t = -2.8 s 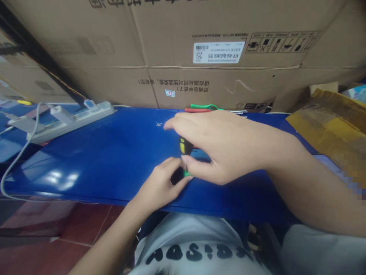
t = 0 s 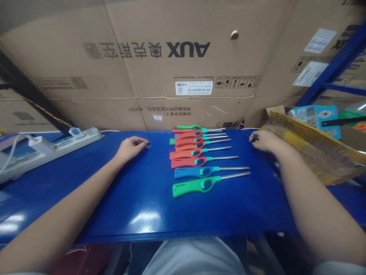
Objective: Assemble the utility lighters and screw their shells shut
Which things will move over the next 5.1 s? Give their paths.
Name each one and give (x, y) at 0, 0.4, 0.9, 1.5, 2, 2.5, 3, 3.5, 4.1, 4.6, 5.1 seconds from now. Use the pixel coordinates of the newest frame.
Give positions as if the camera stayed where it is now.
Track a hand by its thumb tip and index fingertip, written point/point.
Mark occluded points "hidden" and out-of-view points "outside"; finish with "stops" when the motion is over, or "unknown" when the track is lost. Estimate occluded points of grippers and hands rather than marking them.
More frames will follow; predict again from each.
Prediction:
green utility lighter: (206, 184) (206, 184) (203, 186) (193, 209) (176, 200) (185, 195) (194, 196) (198, 196) stops
blue utility lighter: (205, 172) (205, 172) (205, 172) (205, 172) (205, 172) (205, 172) (205, 172) (203, 172) (206, 228) (192, 178) (192, 178)
red utility lighter: (200, 161) (200, 161) (200, 161) (200, 161) (200, 161) (200, 161) (200, 161) (200, 161) (200, 161) (200, 162) (197, 170)
left hand: (148, 142)/(147, 143) (156, 144)/(157, 140) (198, 197)/(199, 183) (189, 224)/(179, 217) (170, 213)/(157, 209) (181, 201)/(171, 197) (192, 201)/(181, 198) (201, 189)/(195, 181) (199, 225)/(180, 222) (193, 177)/(183, 178) (198, 180)/(188, 169)

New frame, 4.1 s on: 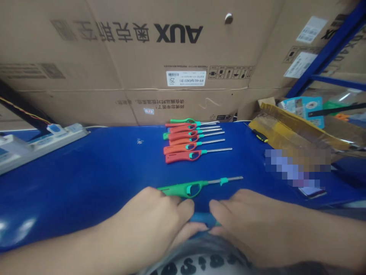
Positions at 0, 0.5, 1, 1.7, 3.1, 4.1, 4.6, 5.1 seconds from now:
blue utility lighter: (202, 221) (187, 173) stops
red utility lighter: (194, 155) (194, 156) (192, 164) (186, 174) (185, 160) stops
orange-red utility lighter: (192, 146) (192, 146) (192, 146) (192, 146) (185, 156) (183, 152) stops
orange-red utility lighter: (193, 139) (193, 139) (193, 139) (193, 139) (193, 139) (182, 196) (182, 176) (182, 161)
red utility lighter: (193, 134) (193, 134) (193, 134) (193, 134) (193, 134) (193, 134) (193, 140) (194, 160)
left hand: (195, 218)/(177, 216) (188, 171)/(179, 173) (193, 174)/(183, 163) (188, 183)/(169, 180) (193, 168)/(177, 168) (182, 208)/(168, 207) (187, 151)/(176, 153) (191, 167)/(183, 163)
right hand: (220, 227)/(229, 229) (208, 159)/(206, 157) (200, 168)/(204, 167) (213, 161)/(219, 170) (203, 141)/(202, 142) (220, 197)/(230, 201) (201, 137)/(199, 135) (194, 168)/(201, 164)

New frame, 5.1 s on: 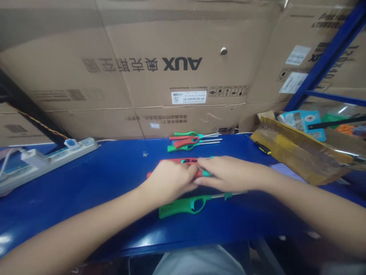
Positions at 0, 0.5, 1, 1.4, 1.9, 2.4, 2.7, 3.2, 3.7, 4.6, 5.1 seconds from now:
orange-red utility lighter: (186, 173) (185, 162) stops
red utility lighter: (197, 173) (201, 231) (198, 227) (188, 188) (187, 153) (184, 154) stops
red utility lighter: (194, 141) (194, 141) (194, 141) (194, 141) (194, 141) (198, 187) (203, 229) (202, 225) (203, 234) (206, 270) (198, 260)
left hand: (195, 180)/(187, 175) (195, 236)/(186, 235) (189, 236)/(185, 236) (186, 193)/(175, 192) (195, 153)/(188, 154) (197, 193)/(188, 190) (197, 236)/(186, 235) (190, 230)/(191, 234) (193, 245)/(182, 247) unknown
right hand: (197, 181)/(204, 177) (209, 238)/(220, 239) (205, 243)/(217, 245) (210, 179)/(219, 189) (203, 139)/(201, 137) (201, 199)/(212, 204) (209, 241)/(222, 239) (209, 236)/(216, 237) (222, 256)/(231, 263) outside/(230, 265) (211, 272)/(222, 257)

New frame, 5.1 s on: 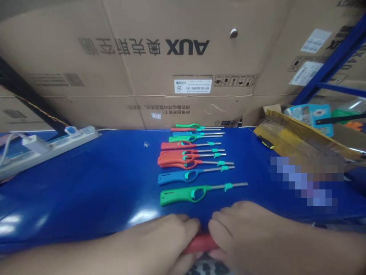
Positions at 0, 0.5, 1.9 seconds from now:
red utility lighter: (198, 244) (204, 266) (184, 192)
right hand: (209, 254)/(220, 241) (227, 257)/(247, 262) (234, 196)/(224, 192)

